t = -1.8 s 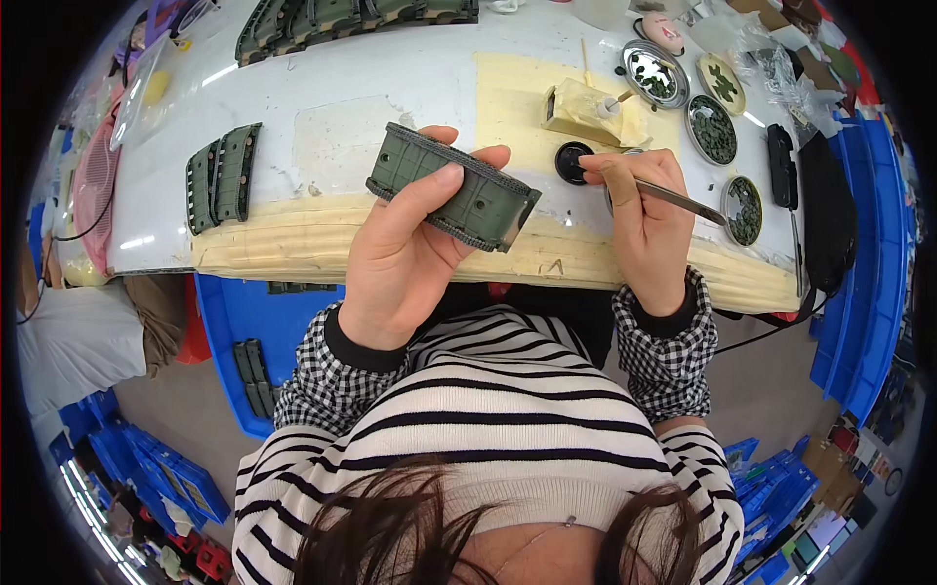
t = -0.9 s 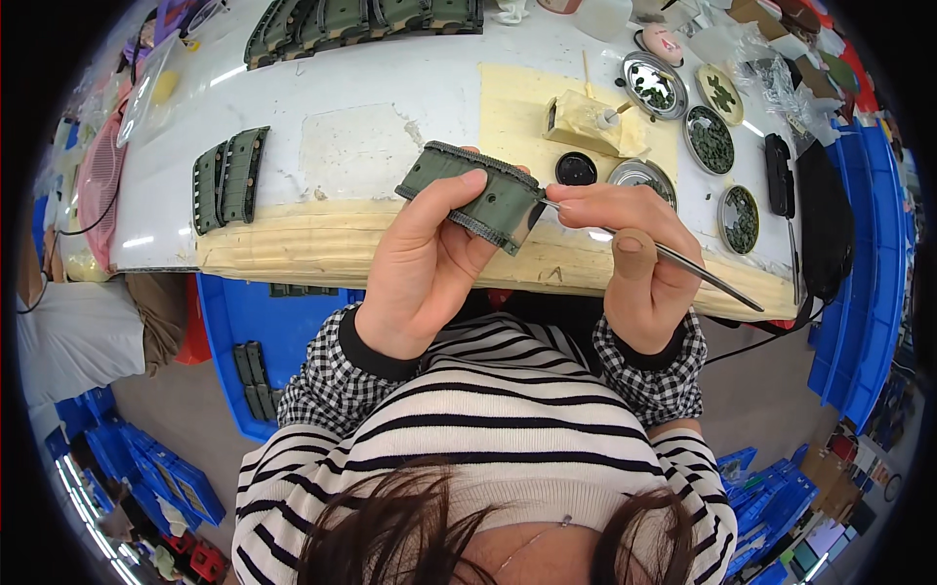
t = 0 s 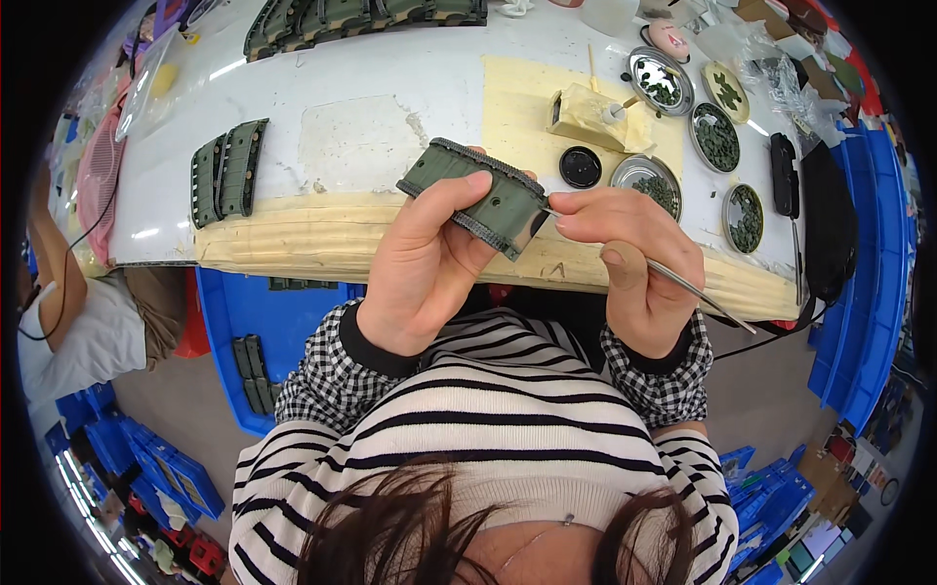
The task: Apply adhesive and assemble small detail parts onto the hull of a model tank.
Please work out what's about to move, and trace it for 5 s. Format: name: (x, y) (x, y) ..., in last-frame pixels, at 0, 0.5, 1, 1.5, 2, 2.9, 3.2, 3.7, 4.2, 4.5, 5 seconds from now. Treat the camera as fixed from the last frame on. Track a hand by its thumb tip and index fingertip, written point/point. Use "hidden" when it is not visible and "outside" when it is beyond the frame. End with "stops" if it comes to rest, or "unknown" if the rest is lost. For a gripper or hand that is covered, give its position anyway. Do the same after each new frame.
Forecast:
green camouflage model tank hull: (474, 197) (479, 199) (483, 205) (490, 199) (493, 203) (490, 202) (490, 203) (493, 204) (496, 203) (477, 187) (501, 192)
metal tweezers: (654, 265) (653, 305) (654, 336) (663, 325) (664, 327) (654, 314) (656, 311) (656, 315) (658, 317) (745, 246) (705, 206)
left hand: (474, 180)/(490, 157) (475, 181)/(488, 146) (475, 189)/(502, 149) (477, 182)/(501, 144) (486, 185)/(513, 149) (481, 187)/(497, 148) (482, 184)/(498, 148) (484, 185)/(504, 152) (484, 183)/(507, 153) (466, 169)/(484, 132) (507, 184)/(493, 124)
right hand: (588, 238)/(569, 221) (568, 300)/(570, 248) (578, 336)/(576, 272) (590, 338)/(584, 256) (603, 308)/(581, 267) (575, 305)/(575, 258) (574, 304)/(576, 255) (575, 309)/(579, 260) (581, 313)/(578, 260) (728, 221)/(689, 192) (676, 183)/(663, 177)

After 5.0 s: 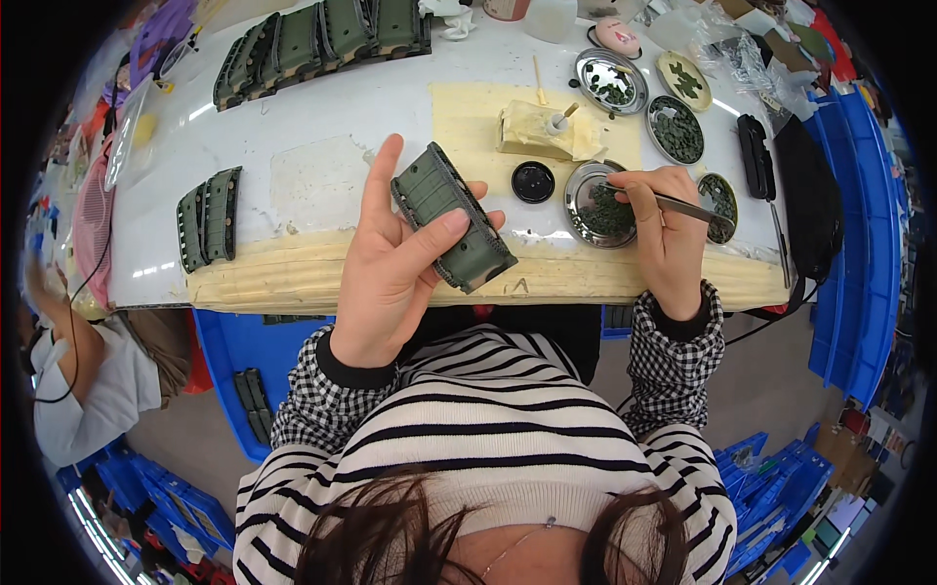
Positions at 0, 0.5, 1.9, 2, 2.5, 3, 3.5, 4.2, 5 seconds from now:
green camouflage model tank hull: (452, 218) (498, 241) (510, 257) (510, 257) (424, 195) (414, 192) (435, 191) (437, 193) hidden
metal tweezers: (666, 202) (682, 253) (618, 252) (618, 252) (621, 208) (625, 209) (604, 280) (592, 292) (595, 322)
left hand: (453, 211)/(440, 152) (474, 204)/(509, 223) (474, 204)/(502, 249) (476, 204)/(503, 249) (432, 208)/(409, 138) (394, 187)/(398, 139) (396, 179)/(407, 133) (402, 184)/(410, 134) unknown
right hand: (633, 183)/(620, 179) (624, 219)/(605, 201) (554, 248)/(529, 234) (556, 248)/(530, 233) (570, 185)/(555, 185) (576, 185)/(561, 181) (545, 270)/(515, 242) (519, 279)/(505, 244) (521, 306)/(505, 264)

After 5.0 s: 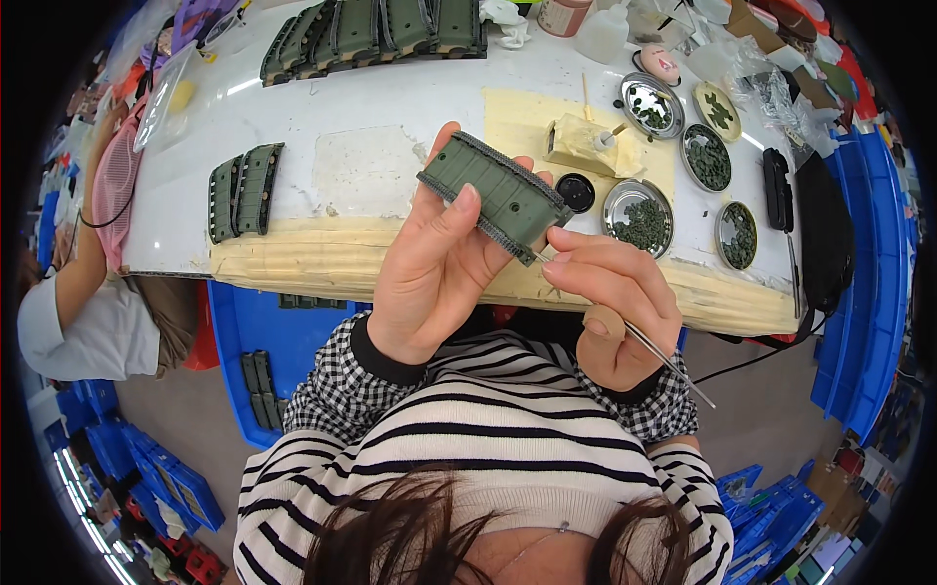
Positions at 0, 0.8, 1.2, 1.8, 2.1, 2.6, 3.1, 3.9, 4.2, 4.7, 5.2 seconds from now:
green camouflage model tank hull: hidden (491, 158) (496, 165) (515, 195) (515, 212) (513, 212) (511, 212) (510, 162) (506, 158) (508, 161) (510, 187)
metal tweezers: (630, 328) (675, 300) (667, 322) (689, 361) (671, 368) (655, 359) (650, 356) (719, 296) (694, 315) (682, 314) (672, 334)
right hand: (560, 308)/(553, 264) (690, 312)/(612, 246) (660, 324)/(597, 267) (679, 385)/(637, 286) (642, 394)/(609, 286) (576, 352)/(593, 283) (573, 345)/(584, 280) (747, 340)/(695, 217) (698, 346)/(672, 222) (669, 325)/(638, 222) (633, 334)/(607, 249)

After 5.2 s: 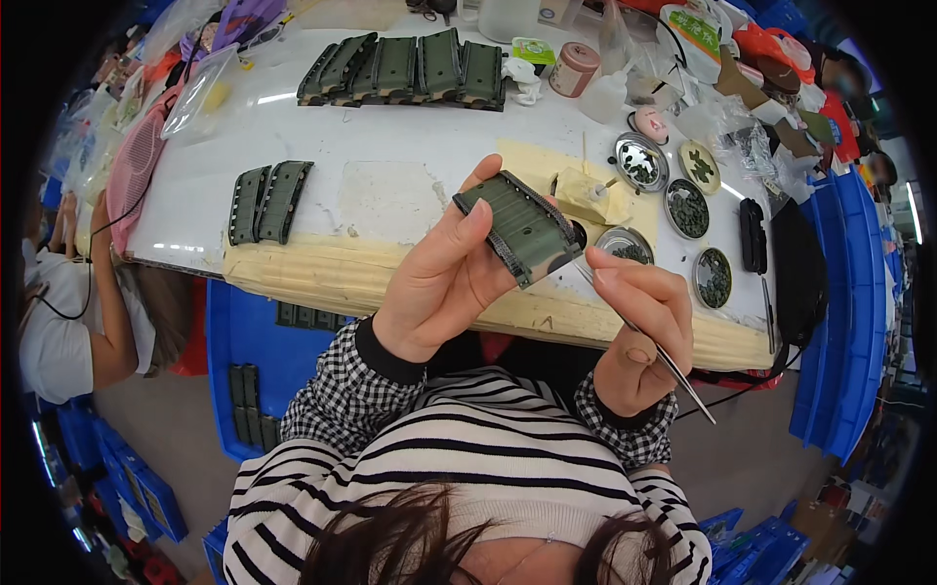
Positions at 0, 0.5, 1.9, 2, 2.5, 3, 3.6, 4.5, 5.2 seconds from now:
green camouflage model tank hull: (518, 227) (517, 230) (540, 359) (533, 331) (512, 276) (513, 272) (530, 283) stops
metal tweezers: (650, 342) (643, 337) (655, 340) (720, 307) (690, 205) (706, 209) (643, 330) (609, 320) (592, 340)
left hand: (471, 195)/(502, 158) (476, 203)/(502, 158) (520, 382)/(559, 365) (530, 352)/(563, 314) (518, 289)/(527, 243) (518, 289)/(528, 243) (539, 277)/(558, 278) (531, 298)/(502, 190) (529, 298)/(515, 197)
right hand: (619, 342)/(598, 276) (600, 324)/(595, 275) (592, 402)/(624, 324) (724, 277)/(697, 239) (682, 210)/(689, 200) (696, 207)/(700, 202) (578, 286)/(591, 273) (583, 264)/(588, 241) (586, 288)/(582, 251)

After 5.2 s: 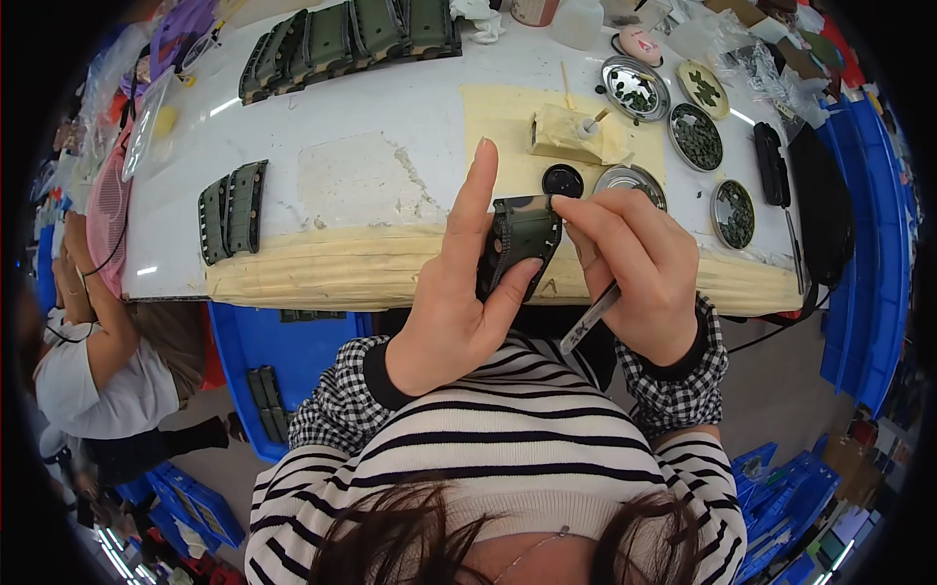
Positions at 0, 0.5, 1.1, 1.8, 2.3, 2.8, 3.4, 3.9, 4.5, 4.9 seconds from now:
green camouflage model tank hull: (520, 249) (529, 259) (529, 260) (515, 248) (505, 250) (504, 254) (496, 247) (510, 254) (514, 247) (520, 245)
metal tweezers: (600, 307) (594, 317) (633, 291) (712, 259) (754, 218) (742, 247) (588, 316) (585, 290) (574, 318) (608, 302)
left hand: (521, 264)/(479, 151) (528, 275)/(491, 160) (538, 276)/(481, 156) (528, 254)/(478, 148) (523, 257)/(489, 165) (525, 254)/(542, 239) (517, 238)/(520, 250) (515, 272)/(504, 168) (510, 273)/(507, 168) (513, 270)/(513, 163)
right hand: (588, 243)/(574, 203) (576, 249)/(579, 217) (586, 228)/(587, 211) (677, 197)/(682, 181) (734, 214)/(744, 212) (706, 221)/(708, 216) (557, 258)/(545, 234) (542, 224)/(540, 201) (539, 239)/(527, 209) (546, 242)/(537, 211)

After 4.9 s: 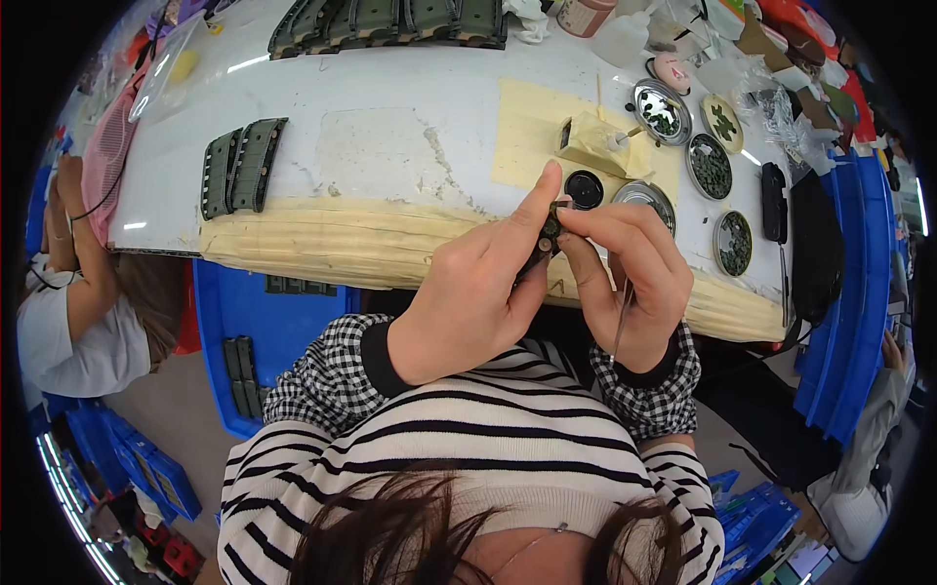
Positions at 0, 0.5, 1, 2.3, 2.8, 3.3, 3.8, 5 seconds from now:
green camouflage model tank hull: (545, 241) (506, 227) (518, 262) (513, 208) (512, 238) (511, 237) (509, 225) (309, 165)
metal tweezers: (624, 307) (688, 187) (733, 257) (702, 214) (679, 236) (694, 226) (643, 170) (658, 280)
wood-handled glue applicator needle: (632, 133) (636, 132) (661, 171) (651, 142) (601, 189) (619, 183) (626, 127) (621, 127)
left hand: (530, 265)/(554, 161) (507, 200)/(526, 164) (502, 194)/(568, 196) (515, 224)/(513, 153) (545, 257)/(527, 160) (545, 257)/(525, 161) (482, 188)/(525, 176) (332, 177)/(284, 139)
right hand: (569, 243)/(571, 211) (657, 150)/(662, 130) (677, 175)/(678, 156) (667, 146)/(669, 136) (625, 185)/(606, 178) (647, 170)/(629, 161) (635, 152)/(640, 123) (610, 226)/(605, 207)

